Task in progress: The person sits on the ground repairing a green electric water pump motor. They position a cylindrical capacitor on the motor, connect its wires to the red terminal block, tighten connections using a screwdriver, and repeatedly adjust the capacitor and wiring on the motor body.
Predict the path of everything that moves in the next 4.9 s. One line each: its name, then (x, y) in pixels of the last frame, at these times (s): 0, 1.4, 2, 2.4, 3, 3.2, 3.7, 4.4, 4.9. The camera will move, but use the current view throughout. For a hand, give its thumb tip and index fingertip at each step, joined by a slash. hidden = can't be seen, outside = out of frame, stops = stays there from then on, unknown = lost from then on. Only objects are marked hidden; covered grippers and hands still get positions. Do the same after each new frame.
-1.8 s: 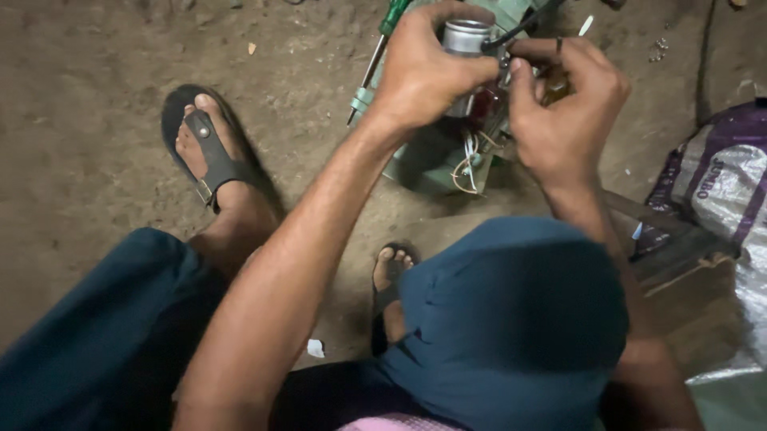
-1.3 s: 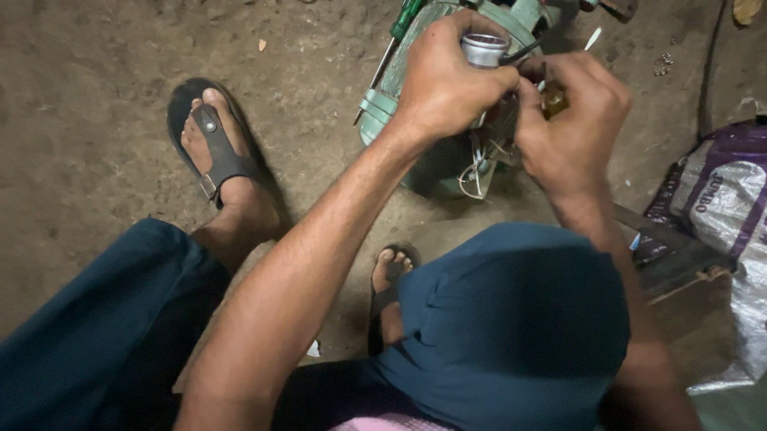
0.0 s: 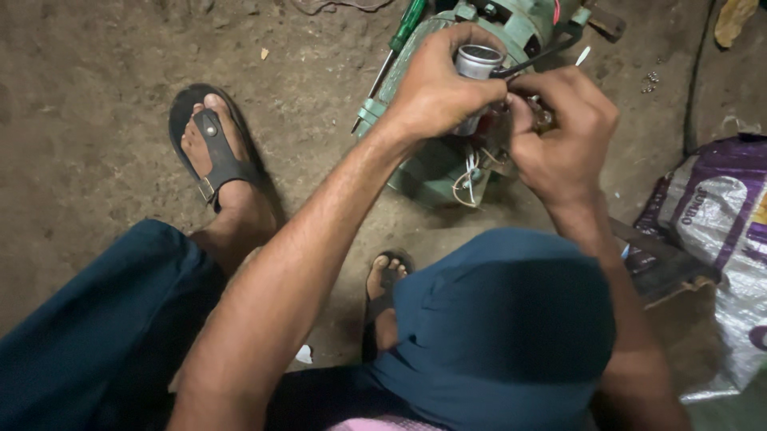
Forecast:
silver cylindrical capacitor with bracket: (477, 69) (423, 33) (353, 97) (336, 80) (336, 80) (336, 80) (336, 80) (345, 81) (349, 81)
yellow-handled screwdriver: (542, 116) (595, 91) (604, 59) (634, 43) (648, 34) (646, 29) (642, 30) (546, 24) (573, 40)
small metal screw: hidden hidden (536, 44) (548, 17) (561, 9) (557, 9) (545, 4) (474, 8) (511, 29)
left hand: (499, 87)/(498, 58) (452, 35)/(427, 9) (361, 86)/(366, 49) (538, 25)/outside (544, 23)/(551, 1) (539, 17)/outside (532, 15)/outside outside (360, 100)/(342, 60)
right hand: (516, 96)/(517, 84) (547, 77)/(550, 67) (549, 49)/(554, 43) (558, 24)/(568, 15) (569, 8)/(580, 8) (572, 11)/(577, 3) (557, 13)/(570, 2) (489, 11)/(499, 4) (522, 33)/(526, 23)

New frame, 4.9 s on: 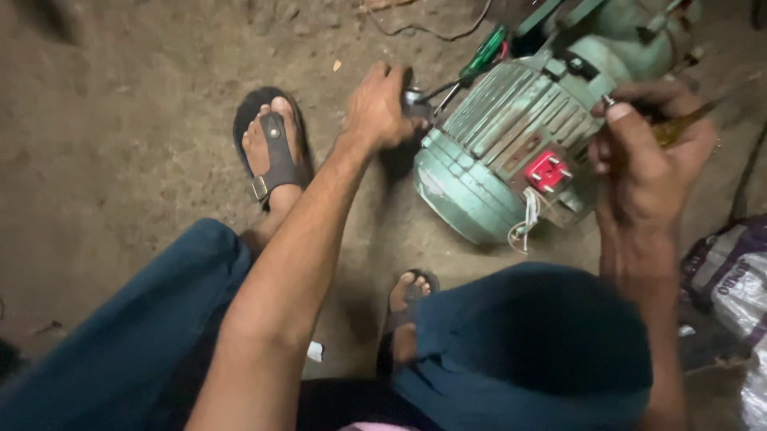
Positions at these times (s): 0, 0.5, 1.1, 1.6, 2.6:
silver cylindrical capacitor with bracket: (413, 105) (433, 91) (524, 148) (541, 145) (544, 146)
yellow-handled screwdriver: (674, 127) (675, 159) (625, 190) (618, 189) (613, 174)
small metal screw: (608, 102) (607, 136) (567, 164) (568, 153) hidden
left hand: (420, 124)/(410, 83) (461, 105)/(444, 62) (545, 168)/(537, 130) (556, 157)/(553, 134) (565, 156)/(550, 132)
right hand: (620, 108)/(625, 99) (618, 145)/(618, 134) (575, 169)/(579, 160) (575, 161)/(583, 153) (573, 149)/(581, 145)

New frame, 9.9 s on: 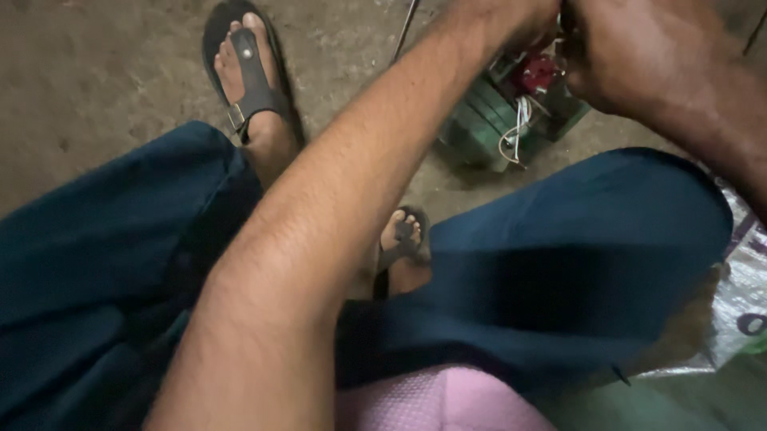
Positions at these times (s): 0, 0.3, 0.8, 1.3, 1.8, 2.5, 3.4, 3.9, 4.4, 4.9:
yellow-handled screwdriver: hidden hidden hidden (628, 31) (620, 32) hidden (567, 29) (571, 28) (552, 49) (548, 45)
left hand: (542, 32)/(531, 19) (546, 33)/(533, 18) (538, 40)/(525, 24) (510, 54)/(499, 36) (506, 55)/(494, 38) (503, 54)/(492, 34) (545, 50)/(516, 22) (533, 42)/outside (535, 48)/outside (515, 45)/outside
right hand: (571, 62)/(578, 25) (564, 58)/(575, 22) (576, 46)/(583, 25) (591, 42)/(613, 20) (591, 36)/(601, 18) (561, 34)/(557, 20) (555, 37)/(547, 24) (547, 39)/(550, 21) (545, 51)/(545, 32) (539, 47)/(545, 31)

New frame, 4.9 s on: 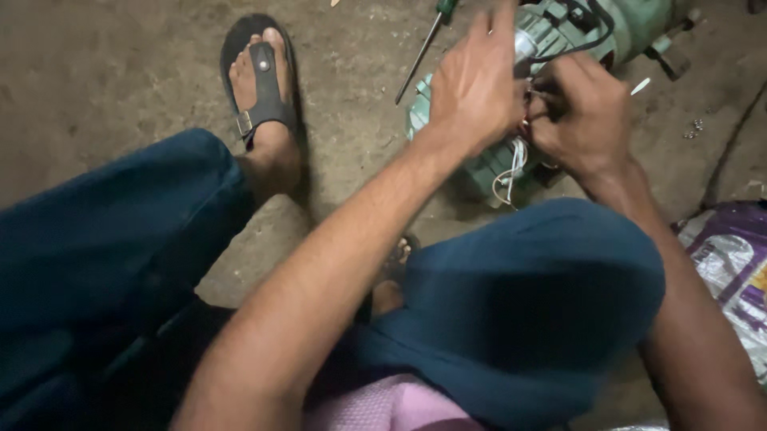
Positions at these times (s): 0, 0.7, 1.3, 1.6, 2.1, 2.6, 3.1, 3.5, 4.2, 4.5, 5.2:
yellow-handled screwdriver: (548, 98) (615, 94) (614, 82) (611, 79) (609, 79) (603, 75) (593, 75) (592, 77) (586, 71) (588, 74) (588, 86)
small metal screw: hidden (564, 79) hidden hidden hidden hidden (536, 84) (537, 86) (539, 83) (539, 84) hidden
left hand: (518, 93)/(503, 14) (517, 88)/(523, 21) (521, 86)/(528, 15) (523, 85)/(532, 14) (521, 84)/(527, 17) (521, 84)/(526, 23) (522, 84)/(524, 31) (524, 84)/(526, 29) (521, 83)/(527, 18) (519, 83)/(527, 15) (522, 81)/(532, 6)
right hand: (539, 99)/(546, 85) (576, 83)/(572, 69) (556, 94)/(562, 77) (559, 92)/(565, 78) (555, 93)/(560, 83) (549, 87)/(552, 76) (544, 87)/(545, 77) (549, 88)/(554, 83) (554, 84)/(559, 81) (551, 78)/(553, 86) (548, 82)/(551, 84)

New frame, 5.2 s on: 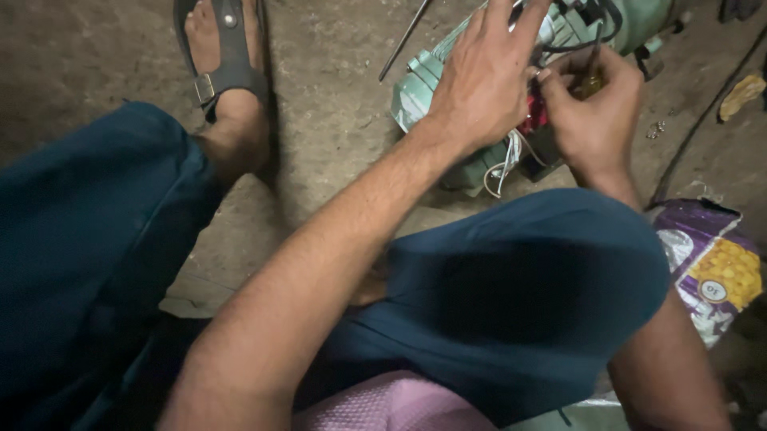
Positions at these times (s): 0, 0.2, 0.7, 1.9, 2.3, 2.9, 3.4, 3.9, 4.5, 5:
yellow-handled screwdriver: (588, 81) (582, 91) (572, 93) (563, 82) (562, 74) (568, 75) (561, 69) (560, 77) (581, 75) (589, 70)
left hand: (525, 70)/outside (527, 73)/outside (524, 74)/outside (526, 76)/outside (510, 81)/outside (516, 90)/(541, 0) (523, 84)/outside (515, 90)/outside (520, 89)/outside (512, 87)/outside
right hand: (549, 73)/(552, 76) (550, 78)/(553, 67) (546, 82)/(546, 74) (555, 91)/(552, 75) (562, 88)/(559, 73) (558, 82)/(558, 70) (556, 86)/(557, 79) (557, 84)/(553, 72) (547, 80)/(549, 69) (545, 78)/(549, 72)

